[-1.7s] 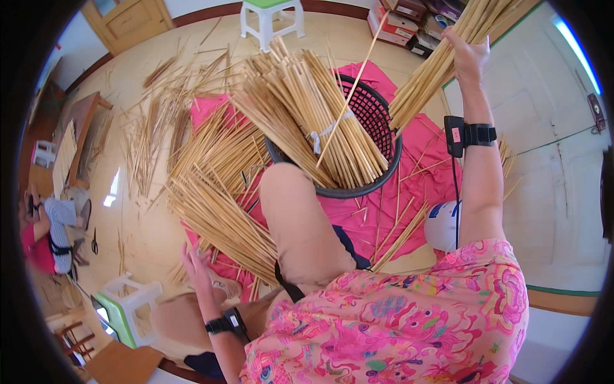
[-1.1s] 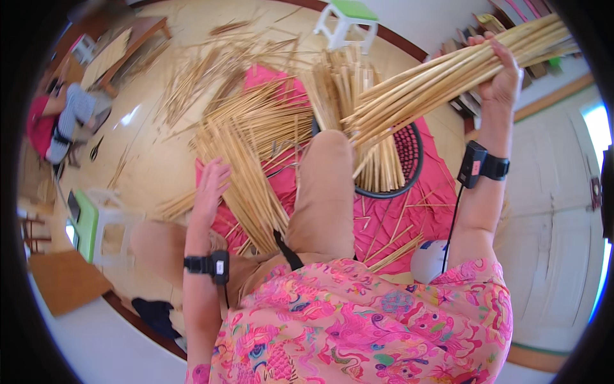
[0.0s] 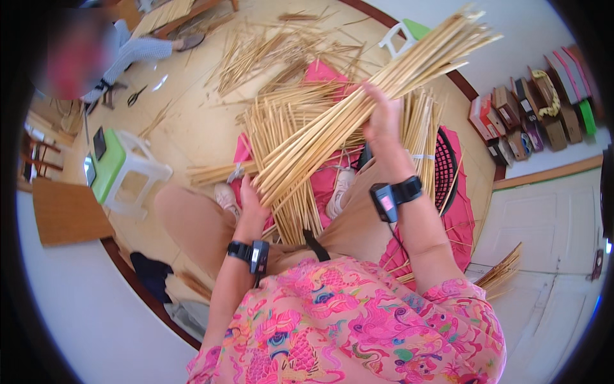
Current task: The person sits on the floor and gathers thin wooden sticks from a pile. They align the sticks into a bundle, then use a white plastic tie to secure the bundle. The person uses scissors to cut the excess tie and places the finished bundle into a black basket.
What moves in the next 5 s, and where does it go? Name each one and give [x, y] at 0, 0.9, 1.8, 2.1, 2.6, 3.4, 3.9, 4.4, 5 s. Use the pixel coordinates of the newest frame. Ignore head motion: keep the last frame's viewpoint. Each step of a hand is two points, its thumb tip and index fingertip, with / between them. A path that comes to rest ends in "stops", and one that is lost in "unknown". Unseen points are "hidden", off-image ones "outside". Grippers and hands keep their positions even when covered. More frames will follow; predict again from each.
bundle of thin wooden sticks: [360, 108] [303, 122] [291, 136] [289, 134] [286, 117] [297, 126] [294, 123] [252, 124] [227, 129]
left hand: [247, 173]/[267, 168] [312, 179]/[306, 162] [305, 172]/[301, 162] [299, 183]/[302, 168] [304, 168]/[296, 151] [305, 197]/[313, 186] [310, 174]/[305, 159] [259, 125]/[265, 119] [248, 138]/[242, 123]
right hand: [364, 84]/[368, 80] [286, 124]/[294, 112] [282, 120]/[279, 121] [282, 129]/[266, 134] [272, 121]/[273, 113] [292, 142]/[276, 123] [280, 122]/[281, 119] [301, 100]/[282, 106] [302, 138]/[294, 124]

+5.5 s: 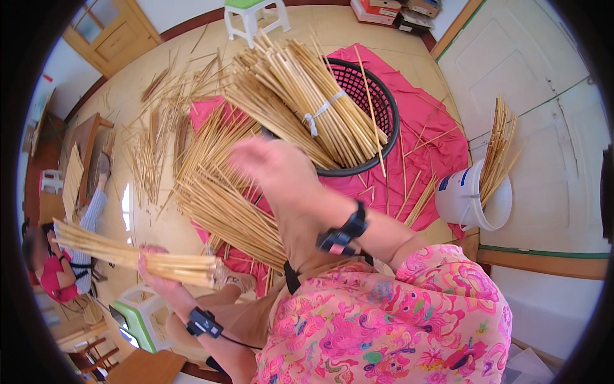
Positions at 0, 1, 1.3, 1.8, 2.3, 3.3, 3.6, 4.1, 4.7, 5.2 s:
bundle of thin wooden sticks: [134, 257] [140, 263] [140, 254] [134, 243] [159, 227] [133, 218] [141, 226] [179, 204] [171, 197] [169, 199]
few loose wooden sticks: [371, 110] [340, 80] [348, 64] [365, 26] [160, 75] [163, 192] [172, 198] [176, 220] [173, 221] [168, 220]
left hand: [141, 257]/[142, 246] [158, 269]/[156, 259] [161, 262]/[159, 254] [167, 261]/[166, 248] [183, 247]/[189, 236] [142, 223]/[147, 215] [147, 228]/[153, 218] [189, 224]/[200, 211] [184, 226]/[197, 209] [187, 221]/[190, 209]
right hand: [243, 163]/[240, 148] [343, 88]/[344, 86] [334, 90]/[330, 94] [365, 31]/[364, 31] [198, 33]/[183, 42] [181, 156]/[164, 163] [174, 147]/[181, 140] [163, 182]/[167, 175] [165, 188]/[169, 181] [155, 185]/[158, 179]

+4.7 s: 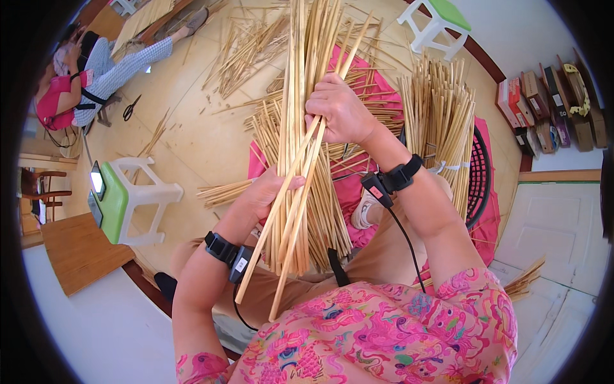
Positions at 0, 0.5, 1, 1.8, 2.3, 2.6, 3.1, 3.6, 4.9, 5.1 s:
bundle of thin wooden sticks: [301, 130] [297, 130] [297, 130] [263, 121] [313, 134] [313, 134] [309, 114] [328, 133] [367, 229] [368, 229]
few loose wooden sticks: [305, 168] [305, 164] [450, 58] [358, 118] hidden hidden hidden hidden hidden hidden
left hand: [303, 179]/[312, 162] [307, 173]/[310, 160] [309, 185]/[314, 161] [280, 176]/[282, 158] [313, 194]/[315, 181] [310, 198]/[314, 185] [311, 181]/[318, 167] [326, 219]/[325, 190] [322, 314]/[325, 281] [324, 315]/[329, 282]
right hand: [310, 118]/[321, 116] [303, 105]/[313, 103] [424, 39]/[409, 35] [351, 83]/[347, 86] [320, 100]/[318, 104] [311, 102]/[305, 105] [297, 115]/[295, 107] [305, 156]/[320, 141] [450, 217]/[446, 220] [446, 215]/[437, 221]

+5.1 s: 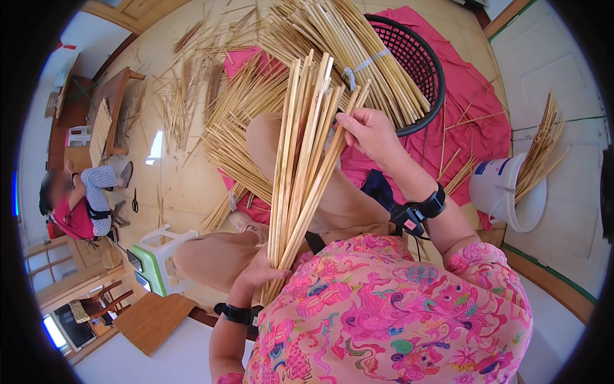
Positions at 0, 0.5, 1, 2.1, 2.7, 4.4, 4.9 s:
bundle of thin wooden sticks: [297, 178] [307, 180] [299, 182] [308, 188] [311, 182] stops
single wooden stick: [317, 187] [444, 5] [384, 136] [343, 181] hidden hidden hidden
single wooden stick: hidden hidden hidden hidden hidden [323, 177] [356, 130]
left hand: [291, 273]/[292, 241] [298, 275]/[302, 244] [292, 275]/[299, 248] [297, 276]/[298, 243] [298, 277]/[296, 243] [284, 287]/[293, 258] [288, 284]/[295, 258]
right hand: [339, 116]/[340, 128] [494, 2]/[487, 2] [352, 184]/[331, 186] [335, 132]/[330, 119] [386, 97]/[377, 90] [341, 124]/[345, 102] [415, 31]/[414, 24]

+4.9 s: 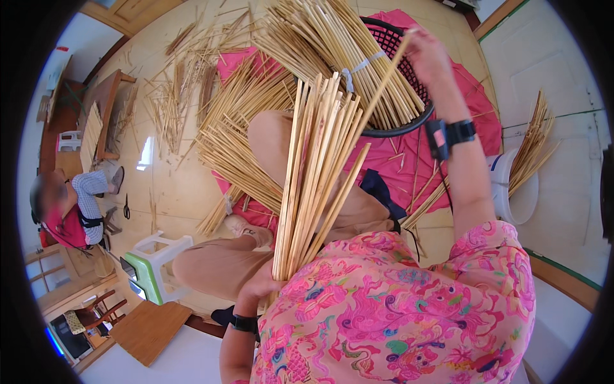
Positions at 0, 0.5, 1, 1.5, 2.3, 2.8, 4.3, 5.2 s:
bundle of thin wooden sticks: [309, 182] [312, 185] [311, 190] [321, 194] [320, 191] [315, 191] stops
single wooden stick: [357, 130] [540, 52] [292, 184] [310, 184] hidden hidden hidden hidden
single wooden stick: hidden hidden hidden hidden [345, 200] [347, 178] [361, 125] [372, 130]
left hand: [293, 286]/[298, 259] [295, 283]/[300, 252] [293, 282]/[299, 257] [304, 282]/[303, 249] [296, 276]/[299, 249] [290, 273]/[296, 248] [295, 284]/[297, 251] [295, 281]/[301, 249]
right hand: [416, 34]/[415, 27] [507, 17]/[510, 5] [290, 295]/[287, 297] [306, 294]/[293, 305] [398, 124]/[404, 147] [386, 93]/[383, 101] [386, 72]/[379, 80] unknown

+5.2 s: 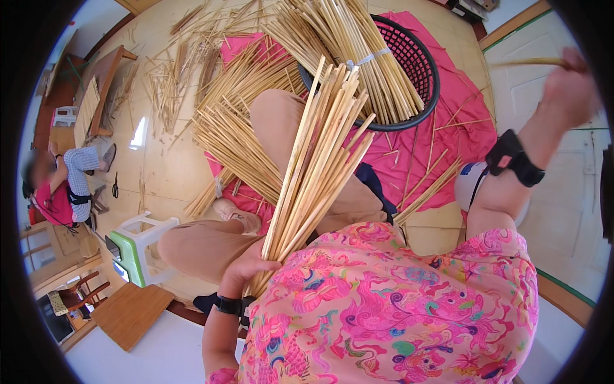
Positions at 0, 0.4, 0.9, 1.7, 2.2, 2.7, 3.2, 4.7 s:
single wooden stick: [370, 118] [378, 121] [362, 158] hidden hidden hidden hidden hidden

